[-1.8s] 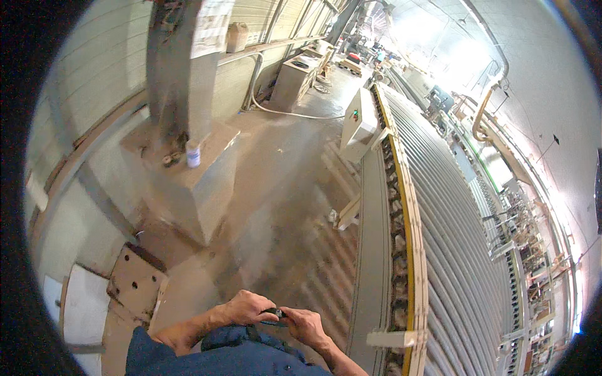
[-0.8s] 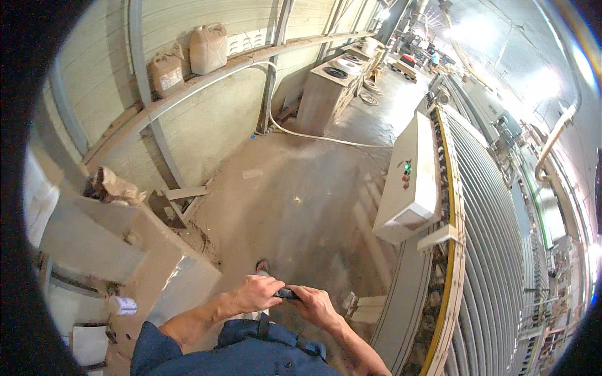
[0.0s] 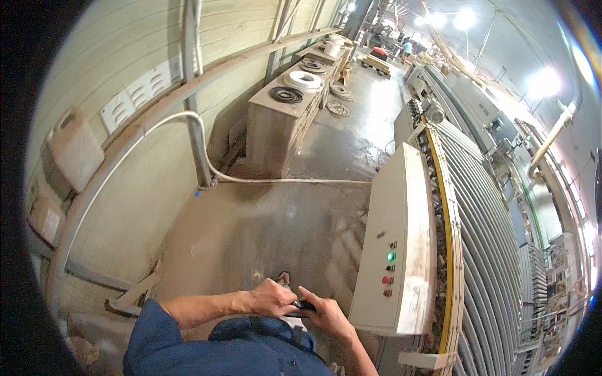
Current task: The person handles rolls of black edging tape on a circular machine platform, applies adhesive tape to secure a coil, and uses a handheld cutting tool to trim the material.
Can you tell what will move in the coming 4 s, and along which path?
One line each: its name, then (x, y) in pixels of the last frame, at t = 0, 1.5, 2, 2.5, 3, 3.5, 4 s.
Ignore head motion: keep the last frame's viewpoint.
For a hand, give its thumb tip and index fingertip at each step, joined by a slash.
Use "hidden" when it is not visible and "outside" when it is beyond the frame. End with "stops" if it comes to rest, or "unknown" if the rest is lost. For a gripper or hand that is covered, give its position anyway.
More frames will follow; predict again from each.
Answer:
small coil of black edging tape: (300, 307) (354, 102) (361, 89) (366, 82) (334, 61) (301, 81) (309, 73)
left hand: (295, 313)/(286, 304) (347, 120)/(348, 120) (353, 104)/(355, 104) (362, 99)/(364, 99) (331, 76)/(330, 78) (305, 98)/(302, 96) (329, 86)/(328, 85)
right hand: (302, 312)/(303, 290) (350, 124)/(349, 119) (357, 107)/(356, 104) (366, 103)/(367, 100) (356, 88)/(355, 84) (351, 95)/(350, 95) (354, 98)/(355, 100)

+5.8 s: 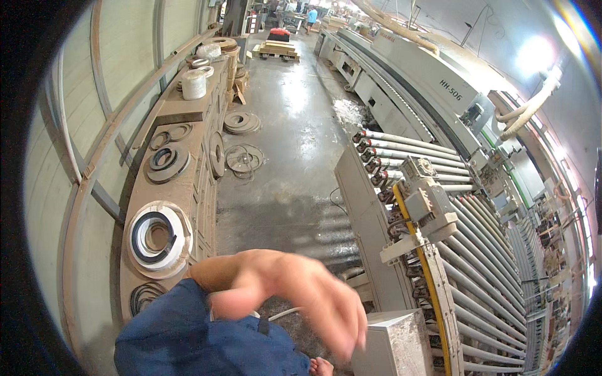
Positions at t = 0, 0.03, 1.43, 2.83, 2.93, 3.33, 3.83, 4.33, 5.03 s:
left hand: (225, 305)/(348, 349) (282, 309)/(368, 327) outside outside outside outside unknown
right hand: (321, 359)/(317, 359) (322, 359)/(316, 359) (315, 308)/(299, 301) (308, 311)/(287, 309) (316, 323)/(294, 316) outside outside outside outside

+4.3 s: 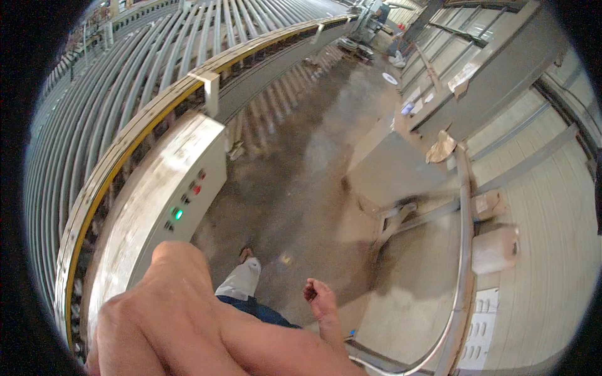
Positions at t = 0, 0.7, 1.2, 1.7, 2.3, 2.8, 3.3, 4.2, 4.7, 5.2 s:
right hand: (317, 282)/(311, 282) (293, 189)/(289, 193) (240, 160)/(240, 168) (215, 200)/(217, 206) (255, 188)/(251, 189) (327, 185)/(327, 186) (343, 210)/(344, 214) (354, 149)/(352, 152) (352, 138)/(350, 139) (370, 98)/(368, 100)

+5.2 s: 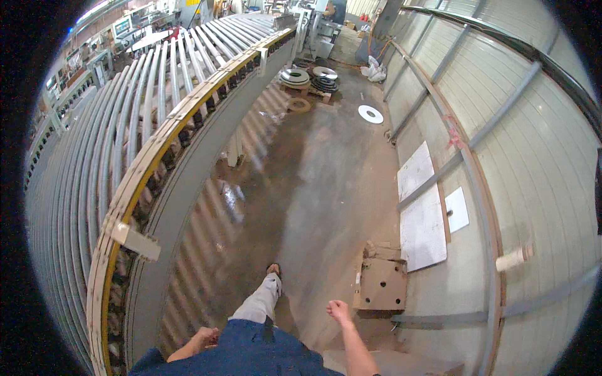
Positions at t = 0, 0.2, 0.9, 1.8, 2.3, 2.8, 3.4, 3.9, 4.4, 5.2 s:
left hand: (215, 331)/(215, 336) (229, 285)/(227, 291) (303, 179)/(301, 181) (335, 98)/(333, 101) (334, 100)/(332, 105) (342, 86)/(339, 90) (355, 91)/(344, 91) (356, 91)/(346, 91) (350, 86)/(342, 89) (349, 84)/(346, 87)
right hand: (327, 303)/(325, 305) (324, 289)/(323, 293) (372, 204)/(371, 207) (359, 134)/(358, 139) (377, 118)/(378, 122) (375, 94)/(374, 96) (360, 94)/(362, 97) (361, 94)/(362, 95) (348, 87)/(347, 88) (301, 85)/(299, 84)

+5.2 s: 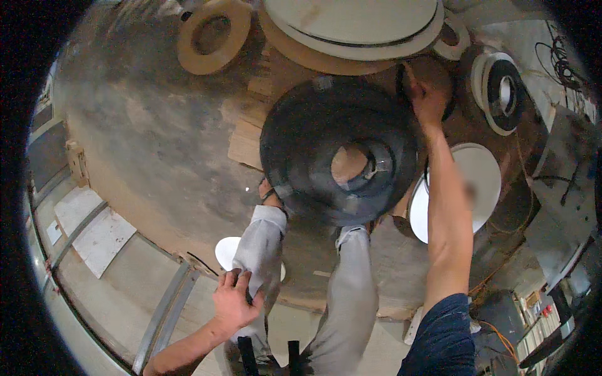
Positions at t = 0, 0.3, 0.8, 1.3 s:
left hand: (259, 295)/(246, 274) (261, 297)/(249, 276) (265, 294)/(254, 275) (273, 268)/(264, 259)
right hand: (415, 84)/(421, 79) (409, 84)/(405, 83) (407, 84)/(402, 87) (386, 281)/(379, 284)

